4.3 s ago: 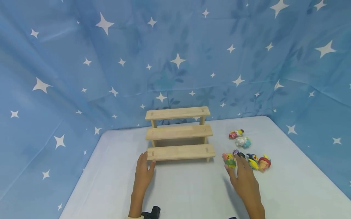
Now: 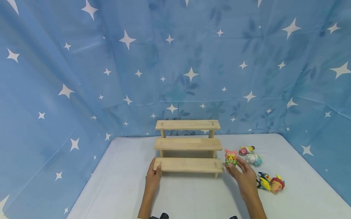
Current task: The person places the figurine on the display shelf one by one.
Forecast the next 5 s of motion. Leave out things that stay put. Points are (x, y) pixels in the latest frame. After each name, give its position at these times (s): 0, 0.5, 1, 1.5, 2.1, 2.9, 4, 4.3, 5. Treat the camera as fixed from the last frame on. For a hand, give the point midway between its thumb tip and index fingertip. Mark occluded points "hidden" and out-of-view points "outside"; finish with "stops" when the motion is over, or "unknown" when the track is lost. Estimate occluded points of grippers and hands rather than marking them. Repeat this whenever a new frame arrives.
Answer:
green and yellow figurine with pink hat: (231, 158) (227, 150) (217, 140) (205, 130) (188, 121) (177, 118) (173, 119) stops
right hand: (235, 159) (231, 152) (221, 142) (208, 132) (191, 123) (179, 121) (176, 120) stops

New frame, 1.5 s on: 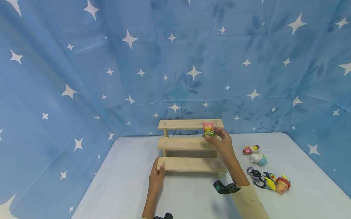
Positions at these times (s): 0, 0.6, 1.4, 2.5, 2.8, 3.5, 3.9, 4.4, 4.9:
green and yellow figurine with pink hat: (208, 130) (191, 120) (180, 118) (176, 118) stops
right hand: (211, 132) (194, 122) (182, 120) (179, 120) stops

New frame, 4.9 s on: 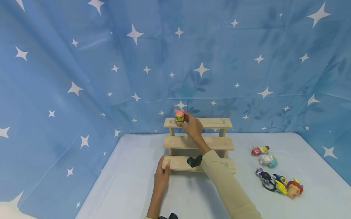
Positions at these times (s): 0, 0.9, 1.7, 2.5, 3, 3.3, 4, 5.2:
purple figurine with black ears: (264, 176) (264, 176) (264, 176) (264, 176) (264, 176) (266, 178) (261, 177) (255, 168)
right hand: (183, 118) (182, 118) (192, 120) (238, 156) (268, 170) (268, 174) (261, 178) (264, 163)

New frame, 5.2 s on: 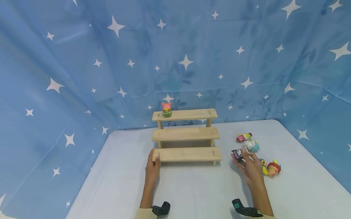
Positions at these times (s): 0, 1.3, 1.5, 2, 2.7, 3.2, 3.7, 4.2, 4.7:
purple figurine with black ears: (238, 155) (234, 148) (234, 147) (235, 144) (237, 139) (229, 128) (218, 118) (205, 110) (200, 108)
right hand: (247, 149) (241, 147) (241, 147) (241, 145) (240, 142) (231, 130) (220, 120) (207, 112) (203, 110)

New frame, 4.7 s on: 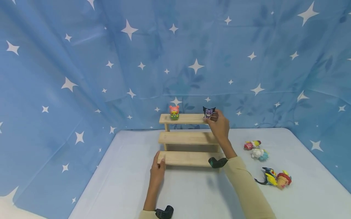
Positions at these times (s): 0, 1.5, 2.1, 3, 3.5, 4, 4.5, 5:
right hand: (211, 114) (208, 115) (208, 114) (208, 114) (208, 115) (214, 119) (227, 137) (249, 160)

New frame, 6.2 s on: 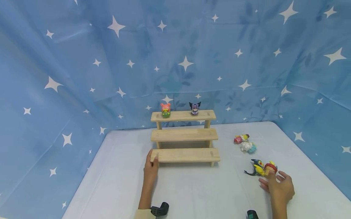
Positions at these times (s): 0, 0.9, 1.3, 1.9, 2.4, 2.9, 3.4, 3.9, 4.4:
peach figurine with red and yellow hat: (270, 168) (270, 169) (269, 168) (270, 169) (274, 171) (279, 169) (266, 158) (262, 157) (258, 157)
right hand: (282, 172) (278, 170) (277, 170) (278, 172) (283, 174) (288, 170) (275, 154) (267, 153) (259, 153)

